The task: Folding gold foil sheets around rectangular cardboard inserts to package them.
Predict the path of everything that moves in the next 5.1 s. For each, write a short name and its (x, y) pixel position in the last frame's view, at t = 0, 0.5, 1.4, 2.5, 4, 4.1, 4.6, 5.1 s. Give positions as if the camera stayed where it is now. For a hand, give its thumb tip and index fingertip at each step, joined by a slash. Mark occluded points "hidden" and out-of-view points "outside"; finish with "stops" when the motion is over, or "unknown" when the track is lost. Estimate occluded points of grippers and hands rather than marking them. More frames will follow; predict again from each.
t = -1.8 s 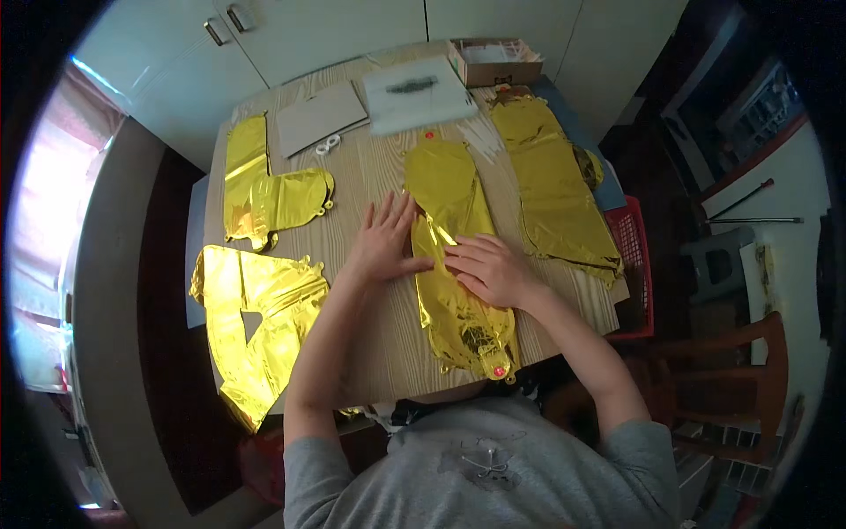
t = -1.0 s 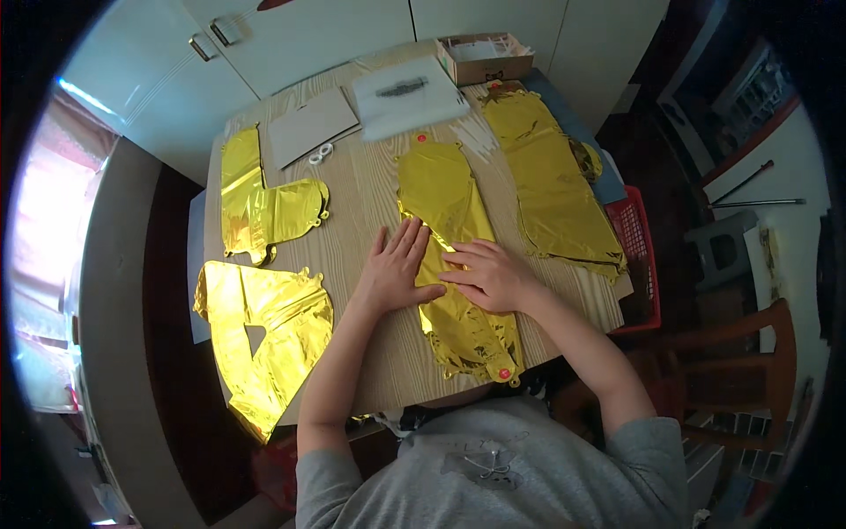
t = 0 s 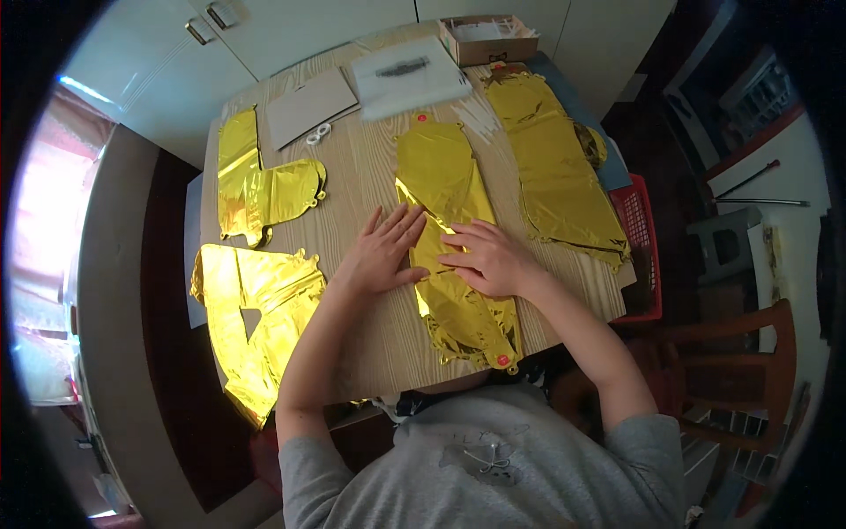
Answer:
left hand: (426, 273)/(421, 212) (424, 307)/(413, 224) (426, 311)/(424, 232) (417, 236)/(393, 175) (414, 254)/(394, 171) unknown
right hand: (461, 270)/(443, 259) (462, 270)/(442, 258) (461, 270)/(442, 259) (460, 271)/(441, 260) (462, 268)/(442, 255) (454, 262)/(434, 250) (442, 280)/(428, 264) (435, 306)/(419, 288)

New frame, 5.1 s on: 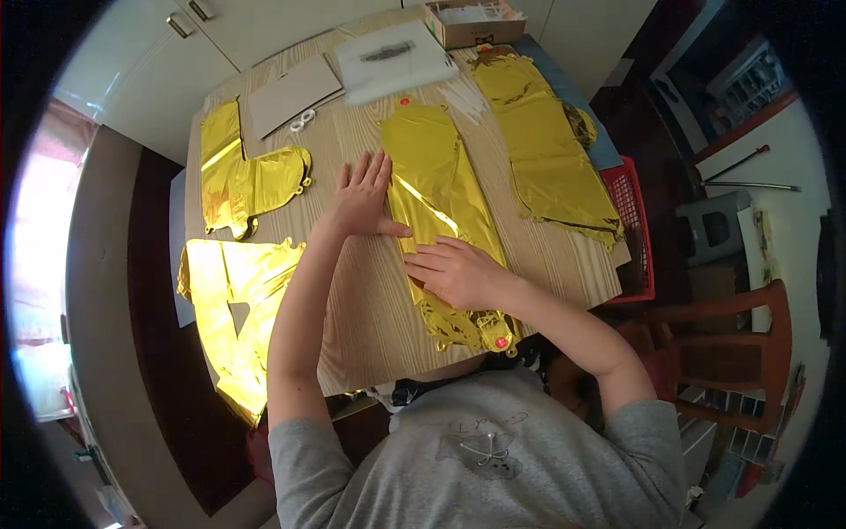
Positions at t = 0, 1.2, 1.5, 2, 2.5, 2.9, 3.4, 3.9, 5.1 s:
long folded gold foil balloon: (444, 225) (426, 229) (432, 227) (430, 228) (432, 226) (432, 229) (433, 224) (427, 222) (436, 227)
right hand: (427, 290)/(410, 273) (446, 318)/(420, 302) (469, 221)/(456, 206) (470, 230)/(455, 214) (471, 228)/(458, 215) (465, 215)/(455, 199) (410, 137)/(424, 108) (402, 138)/(408, 127) (414, 128)/(417, 118)

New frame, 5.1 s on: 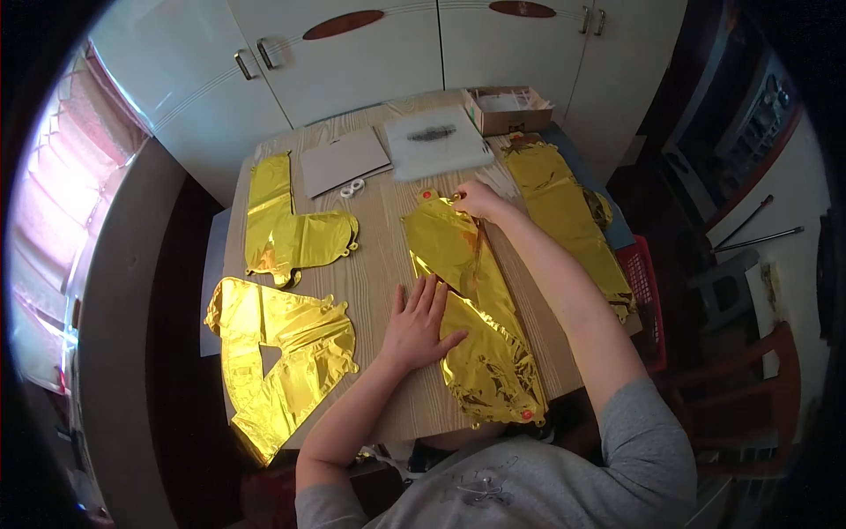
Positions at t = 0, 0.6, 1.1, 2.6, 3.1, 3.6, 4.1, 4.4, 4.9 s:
right hand: (451, 208)/(455, 199) (454, 214)/(454, 208) (451, 214)/(449, 206) (542, 411)/(537, 408) (542, 411)/(539, 408) (543, 412)/(539, 409) (541, 414)/(538, 410) (540, 421)/(538, 400) (479, 355)/(464, 330)

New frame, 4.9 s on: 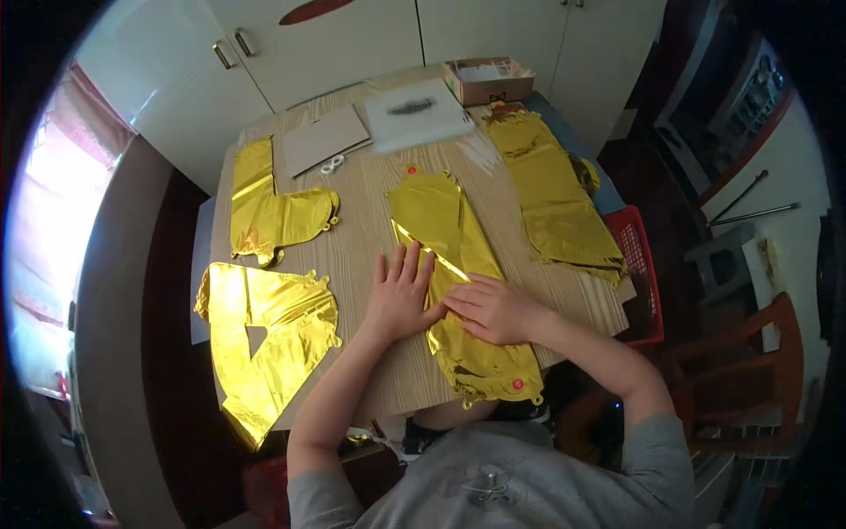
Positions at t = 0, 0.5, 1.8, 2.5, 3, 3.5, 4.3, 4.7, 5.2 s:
left hand: (443, 303)/(428, 251) (422, 295)/(417, 248) (421, 390)/(437, 345) (430, 325)/(426, 276) (431, 325)/(414, 258) (417, 287)/(391, 220) (426, 321)/(417, 260) (434, 354)/(420, 277) (433, 323)/(410, 255)

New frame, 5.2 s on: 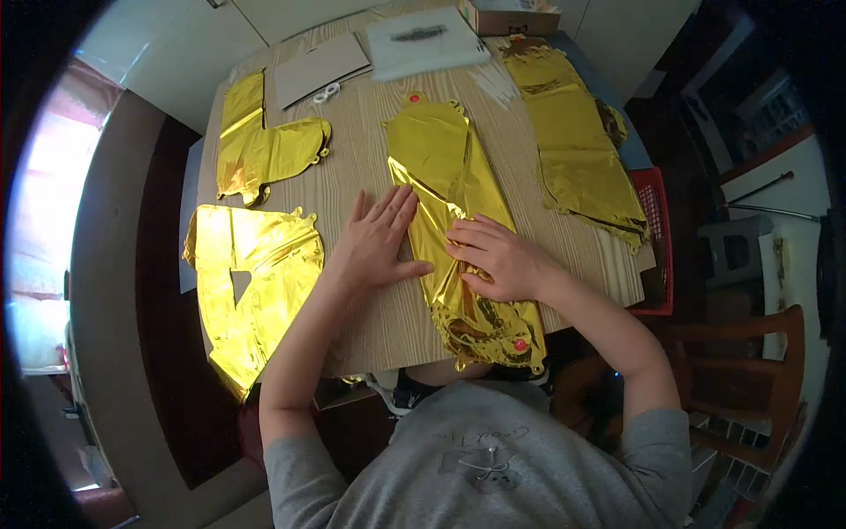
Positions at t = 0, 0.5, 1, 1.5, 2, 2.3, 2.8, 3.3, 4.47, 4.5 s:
left hand: (429, 269)/(407, 192) (422, 263)/(394, 175) (420, 231)/(384, 158) (426, 231)/(389, 157) unknown
right hand: (465, 277)/(450, 247) (467, 279)/(451, 250) (466, 280)/(449, 248) (478, 180)/(476, 146) (456, 153)/(449, 134) (443, 156)/(437, 145) (449, 154)/(441, 141) (449, 154)/(440, 136) (485, 378)/(470, 365) (485, 377)/(470, 364)

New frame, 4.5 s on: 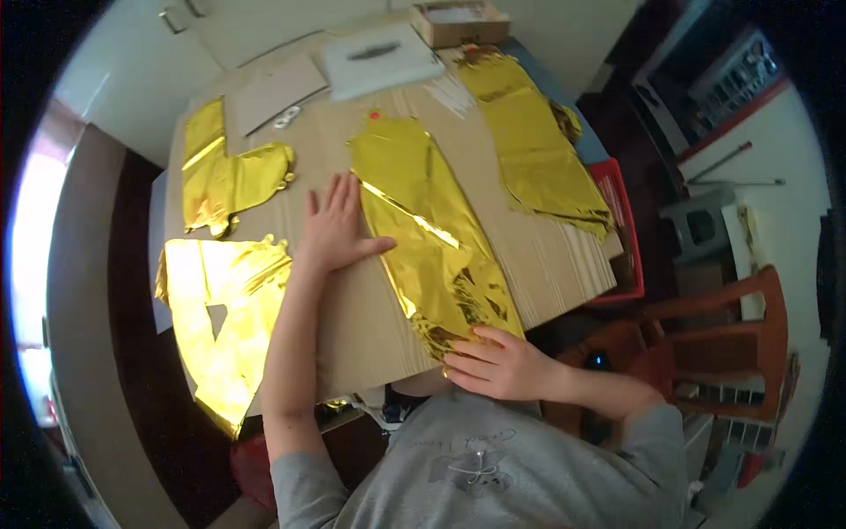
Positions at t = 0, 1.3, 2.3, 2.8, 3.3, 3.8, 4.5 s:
rectangular cardboard insert: hidden (278, 88) (275, 73) (346, 123) (413, 200) stops
left hand: (389, 246)/(348, 176) (258, 127)/(257, 128) (246, 98)/(242, 100) (320, 181)/(315, 178) (391, 247)/(388, 230) (394, 251)/(410, 233) (392, 260)/(410, 242)
right hand: (473, 379)/(455, 369) (510, 266)/(505, 240) (508, 267)/(504, 245) (513, 229)/(504, 204) (471, 201)/(463, 170) (473, 211)/(465, 196) (458, 232)/(451, 215)

